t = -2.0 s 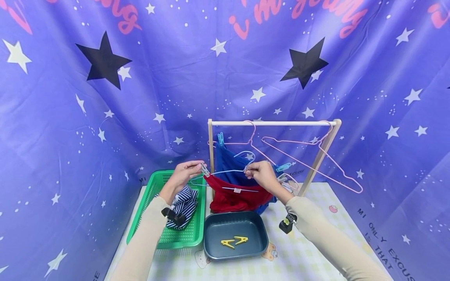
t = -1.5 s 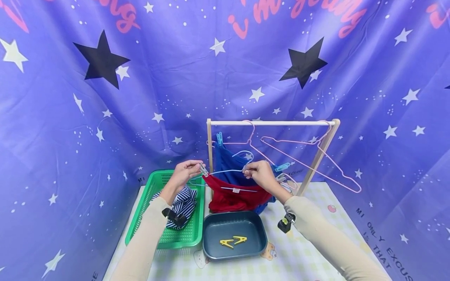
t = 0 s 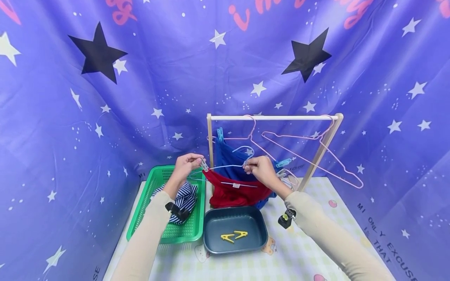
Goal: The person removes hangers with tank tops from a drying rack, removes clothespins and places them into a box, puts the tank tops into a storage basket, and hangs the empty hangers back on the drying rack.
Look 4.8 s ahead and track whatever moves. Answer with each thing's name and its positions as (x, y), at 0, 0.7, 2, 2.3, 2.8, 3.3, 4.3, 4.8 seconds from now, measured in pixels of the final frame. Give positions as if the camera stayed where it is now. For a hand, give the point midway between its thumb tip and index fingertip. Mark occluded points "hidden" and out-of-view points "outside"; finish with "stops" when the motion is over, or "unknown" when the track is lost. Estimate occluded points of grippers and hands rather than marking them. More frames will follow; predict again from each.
gray clothespin: (204, 165) (203, 166) (212, 172) (220, 184) (231, 192) hidden hidden hidden
gray clothespin: (283, 173) (282, 173) (280, 173) (279, 173) (278, 172) (277, 172) (275, 173) (272, 172)
left hand: (207, 158) (207, 158) (218, 166) (228, 179) (240, 196) (244, 204) (253, 223) (251, 226)

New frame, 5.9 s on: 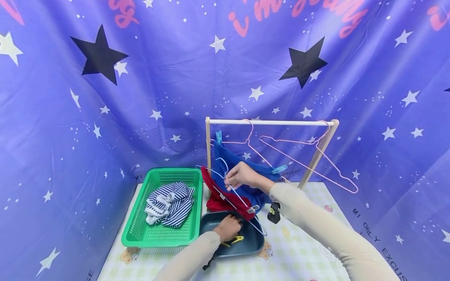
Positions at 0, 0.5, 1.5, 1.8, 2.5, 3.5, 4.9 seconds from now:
red tank top: (223, 199) (221, 198) (214, 196) (214, 196) (214, 196) (214, 196) (235, 199)
left hand: (244, 233) (243, 224) (256, 216) (255, 216) (254, 212) (250, 209) (240, 214)
right hand: (230, 183) (227, 182) (222, 186) (222, 186) (221, 186) (222, 187) (231, 181)

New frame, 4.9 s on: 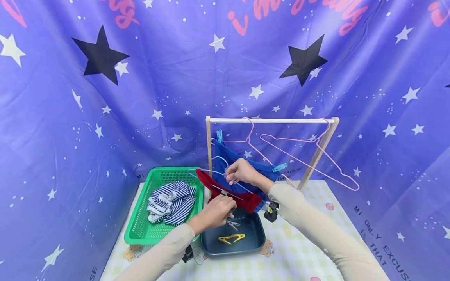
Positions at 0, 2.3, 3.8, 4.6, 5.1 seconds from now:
left hand: (241, 212) (230, 227) (228, 228) (230, 226) (235, 221)

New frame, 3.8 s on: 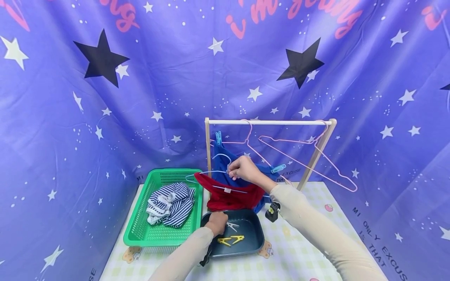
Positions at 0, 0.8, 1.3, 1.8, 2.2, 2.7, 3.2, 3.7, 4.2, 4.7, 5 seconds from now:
left hand: (227, 230) (229, 227) (234, 222) (222, 187) (209, 171) (208, 171) (206, 170) (204, 166) (203, 166) (198, 167) (195, 167)
right hand: (234, 174) (234, 174) (235, 173) (237, 171) (239, 171) (240, 169) stops

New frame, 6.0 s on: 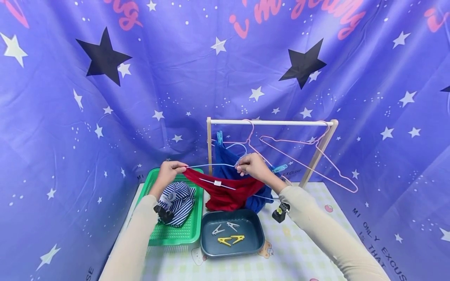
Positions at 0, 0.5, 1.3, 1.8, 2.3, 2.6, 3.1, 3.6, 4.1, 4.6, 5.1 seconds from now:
light blue wire hanger: (233, 168) (236, 165) (233, 163) (229, 159) (223, 159) (220, 159) (217, 159) (213, 153) (211, 145) (221, 150) (232, 162)
red tank top: (226, 192) (224, 190) (224, 191) (226, 191) (230, 195) (232, 198) (237, 199) (241, 200) (242, 201) (236, 198) (226, 194)
left hand: (191, 168) (185, 168) (188, 173) (202, 174) (232, 178) (245, 181) (250, 185) (252, 191) (251, 193) (240, 186) (228, 176)
right hand: (242, 168) (245, 166) (242, 162) (236, 159) (230, 158) (226, 158) (223, 157) (220, 153) (219, 145) (230, 149) (241, 160)

